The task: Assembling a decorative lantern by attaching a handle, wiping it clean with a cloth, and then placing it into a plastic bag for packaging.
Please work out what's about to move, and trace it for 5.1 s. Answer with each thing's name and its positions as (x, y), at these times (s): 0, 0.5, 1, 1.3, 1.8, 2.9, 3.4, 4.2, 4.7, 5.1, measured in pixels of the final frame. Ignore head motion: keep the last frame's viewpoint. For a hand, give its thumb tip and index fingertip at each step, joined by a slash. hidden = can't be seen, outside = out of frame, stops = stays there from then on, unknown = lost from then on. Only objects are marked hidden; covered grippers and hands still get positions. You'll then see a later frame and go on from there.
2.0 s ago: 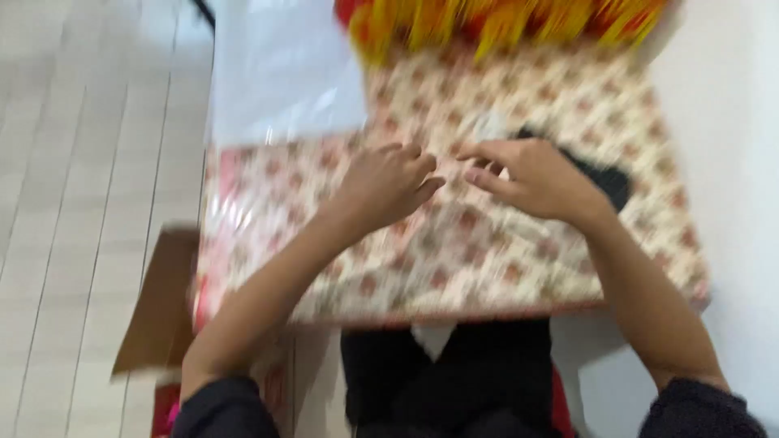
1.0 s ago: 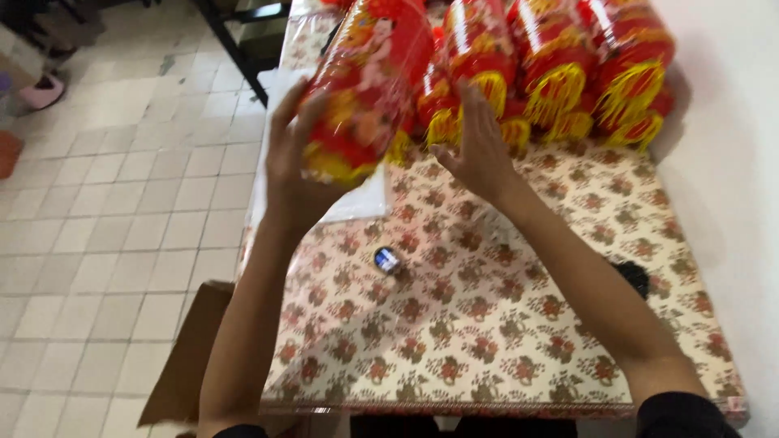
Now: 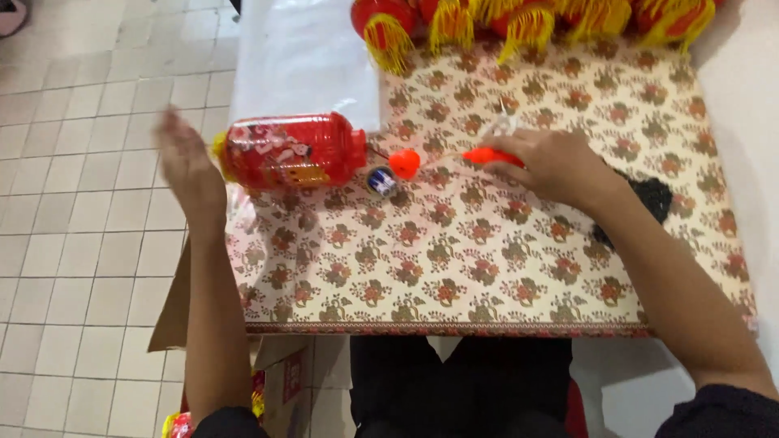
orange tube handle: (502, 156) (485, 181) (463, 198) (473, 199) (479, 195) (470, 200) (470, 202) (477, 201) (491, 188) (478, 200)
orange handle cap on wire: (473, 156) (442, 177) (438, 187) (436, 192) (437, 189) (440, 192) (440, 195) (443, 195) (440, 181) (457, 159)
left hand: (188, 128)/(173, 108) (443, 197)/(438, 141) (453, 208)/(440, 186) (452, 206)/(444, 184) (452, 202)/(439, 184) (454, 206)/(445, 187) (456, 207)/(445, 190) (458, 210)/(448, 189) (448, 193)/(449, 170) (474, 226)/(473, 174)
right hand: (485, 172)/(486, 153) (473, 192)/(463, 170) (468, 211)/(467, 196) (476, 204)/(471, 194) (475, 200)/(472, 188) (467, 209)/(468, 192) (465, 213)/(464, 194) (472, 204)/(466, 194) (476, 193)/(487, 179) (465, 210)/(475, 188)

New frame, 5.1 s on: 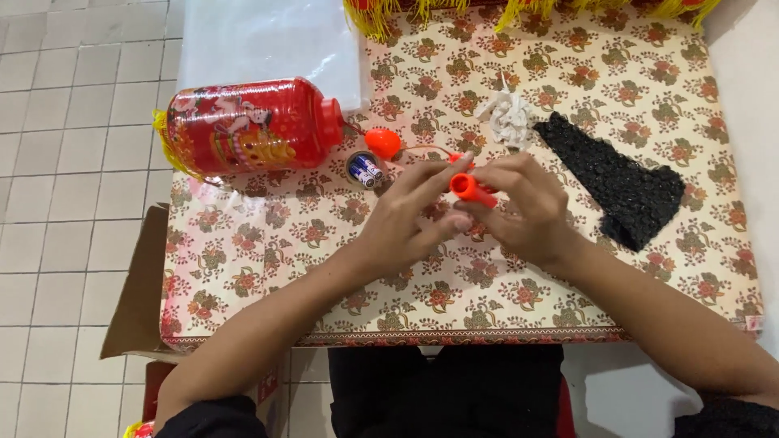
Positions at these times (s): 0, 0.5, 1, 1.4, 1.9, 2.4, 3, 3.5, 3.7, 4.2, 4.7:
orange tube handle: (473, 190) (302, 129) (408, 161) (436, 197) (447, 209) (437, 194) (470, 169) (537, 140) (512, 161) (515, 158) (512, 180)
orange handle cap on wire: (455, 158) (455, 158) (455, 158) (455, 158) (455, 158) (455, 158) (455, 158) (472, 156) (462, 155) (469, 159) (470, 173)
blue and white battery: (362, 172) (356, 172) (455, 164) (472, 194) hidden hidden hidden hidden hidden hidden hidden
blue and white battery: (369, 167) (362, 168) (458, 188) (477, 204) (511, 195) (446, 190) (454, 160) (535, 124) (481, 156) hidden hidden
left hand: (473, 222)/(472, 161) (283, 124)/(311, 110) (415, 181)/(409, 151) (444, 218)/(440, 181) (452, 226)/(446, 204) (434, 206)/(449, 197) (462, 191)/(467, 123) (465, 157)/(476, 144) (467, 167)/(466, 144) (467, 169)/(469, 150) (472, 180)/(478, 165)
right hand: (459, 202)/(472, 176) (373, 203)/(352, 178) (460, 171)/(466, 157) (487, 200)/(488, 187) (529, 218)/(549, 204) (515, 191)/(487, 171) (464, 190)/(471, 141) (527, 148)/(547, 127) (504, 170)/(507, 152) (514, 160)/(500, 153) (488, 196)/(496, 167)

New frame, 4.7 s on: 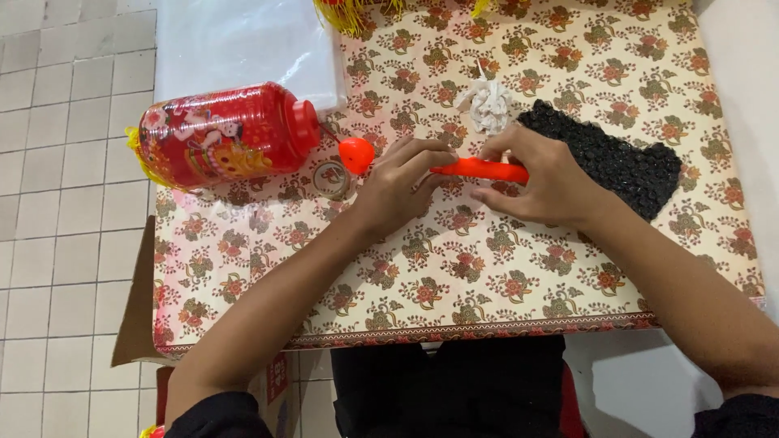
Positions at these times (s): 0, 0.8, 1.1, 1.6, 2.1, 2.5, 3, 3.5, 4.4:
red lantern with yellow tassels: (223, 136) (223, 136) (223, 136) (223, 136) (223, 136) (223, 136) (223, 136) (225, 179) (253, 173)
orange tube handle: (493, 170) (483, 168) (500, 150) (496, 153) (486, 151) (474, 163) (479, 180) (486, 186) (501, 164)
orange handle cap on wire: (446, 167) (449, 169) (439, 152) (438, 151) (436, 151) (441, 160) hidden hidden (467, 121)
left hand: (452, 172)/(456, 158) (457, 178)/(458, 160) (449, 162)/(448, 143) (448, 160)/(448, 144) (446, 161)/(445, 142) (452, 170)/(451, 152) (453, 181)/(463, 182) (445, 176)/(461, 190) (252, 244)/(224, 138)
right hand: (470, 188)/(476, 158) (491, 157)/(483, 141) (490, 162)/(495, 135) (479, 174)/(487, 139) (475, 173)/(489, 147) (490, 158)/(499, 176) (492, 161)/(499, 201) (476, 186)/(467, 195) (501, 149)/(482, 160)

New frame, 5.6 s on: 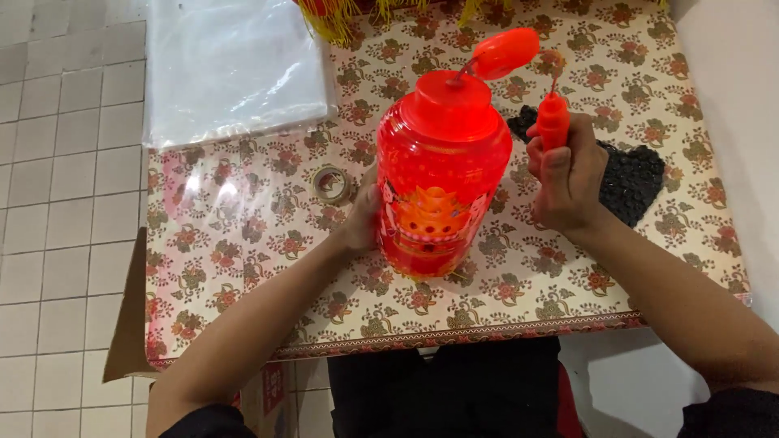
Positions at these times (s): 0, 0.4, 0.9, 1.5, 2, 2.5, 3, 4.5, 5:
red lantern with yellow tassels: (441, 176) (433, 174) (418, 155) (268, 139) (255, 135) stops
orange tube handle: (554, 131) (540, 142) (532, 131) (482, 151) (452, 186) (445, 217) (446, 208) (458, 207) (451, 205)
orange handle cap on wire: (553, 105) (535, 119) (527, 113) (454, 144) (426, 183) hidden hidden (425, 206) (424, 205)
left hand: (368, 168)/(417, 160) (362, 171)/(415, 145) (368, 185)/(406, 120) (282, 200)/(253, 97) (431, 208)/(423, 157) (442, 226)/(423, 213) (440, 219)/(429, 192) (443, 218)/(427, 193) (439, 217)/(422, 197)
right hand: (565, 152)/(533, 134) (579, 167)/(527, 155) (541, 148)/(516, 151) (488, 154)/(480, 140) (462, 191)/(454, 178) (444, 232)/(447, 210) (451, 211)/(446, 201) (446, 222)/(448, 192) (448, 214)/(447, 193)

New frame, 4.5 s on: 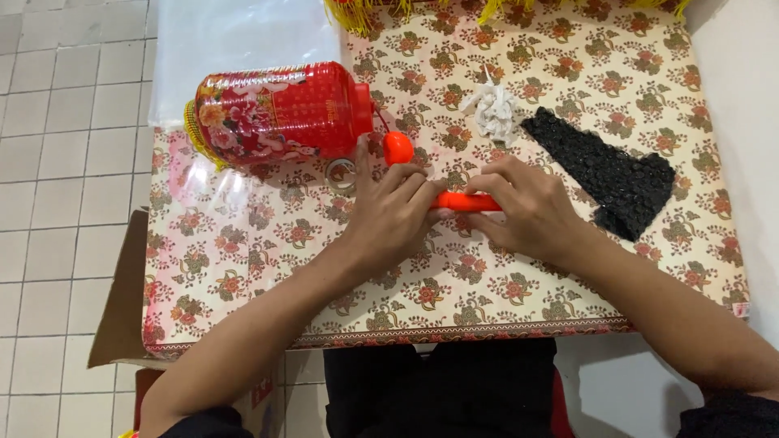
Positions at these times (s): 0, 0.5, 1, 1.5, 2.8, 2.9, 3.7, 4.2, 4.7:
orange tube handle: (472, 202) (466, 200) (462, 203) (474, 195) (479, 195) (478, 197) (471, 203) (469, 206) (455, 219)
orange handle cap on wire: (438, 200) (439, 198) (440, 201) (432, 208) (462, 174) stops
blue and white battery: hidden hidden hidden hidden (371, 198) (371, 198) (403, 195) (389, 202) hidden
small clear tape roll: (341, 173) (341, 173) (341, 173) (341, 173) hidden hidden (389, 202) (379, 208) hidden
left hand: (457, 212)/(442, 187) (454, 211)/(437, 190) (457, 212)/(436, 196) (460, 213)/(453, 177) (346, 178)/(352, 174) (372, 191)/(356, 181) (407, 215)/(394, 206) (384, 220)/(391, 195) (442, 232)/(446, 209)
right hand: (458, 217)/(464, 187) (462, 209)/(463, 188) (453, 215)/(454, 191) (464, 205)/(460, 174) (467, 209)/(467, 185) (465, 210)/(464, 187) (461, 219)/(458, 197) (461, 219)/(456, 197) (457, 234)/(449, 212)

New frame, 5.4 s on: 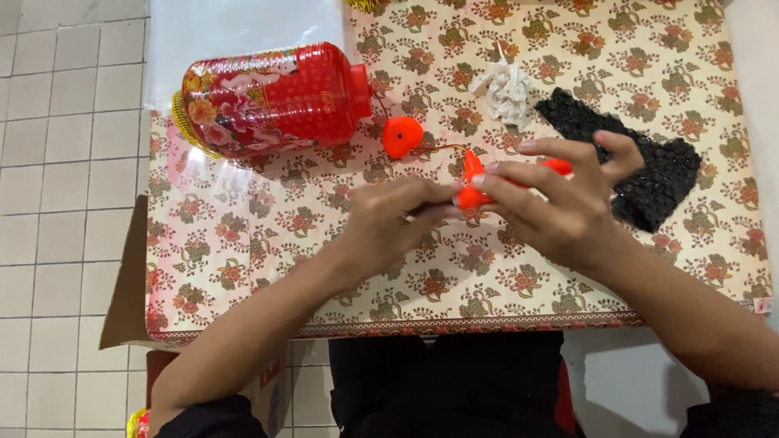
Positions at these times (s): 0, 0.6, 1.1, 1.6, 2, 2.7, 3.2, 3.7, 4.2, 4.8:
orange tube handle: (511, 183) (492, 169) (478, 177) (498, 149) (498, 172) (474, 179) (471, 185) (501, 194) (502, 167) (496, 138)
orange handle cap on wire: (472, 164) (472, 164) (472, 164) (472, 164) (471, 173) (432, 182) (437, 186) (439, 190) (427, 165) (425, 147)
blue and white battery: hidden (367, 197) (389, 210) hidden hidden hidden hidden hidden hidden (394, 219)
left hand: (457, 210)/(451, 196) (349, 176)/(359, 172) (379, 197)/(370, 188) (441, 202)/(443, 177) (440, 192)/(443, 173) (437, 194)/(441, 166) (439, 194)/(442, 173) (447, 206)/(454, 181) (447, 172)/(442, 149) (441, 148)/(439, 122)
right hand: (471, 193)/(482, 185) (480, 177)/(492, 160) (483, 189)/(475, 165) (473, 183)/(494, 145) (479, 183)/(481, 166) (470, 194)/(464, 167) (476, 197)/(468, 174) (480, 201)/(493, 181) (498, 178)/(509, 152) (513, 136)/(515, 127)

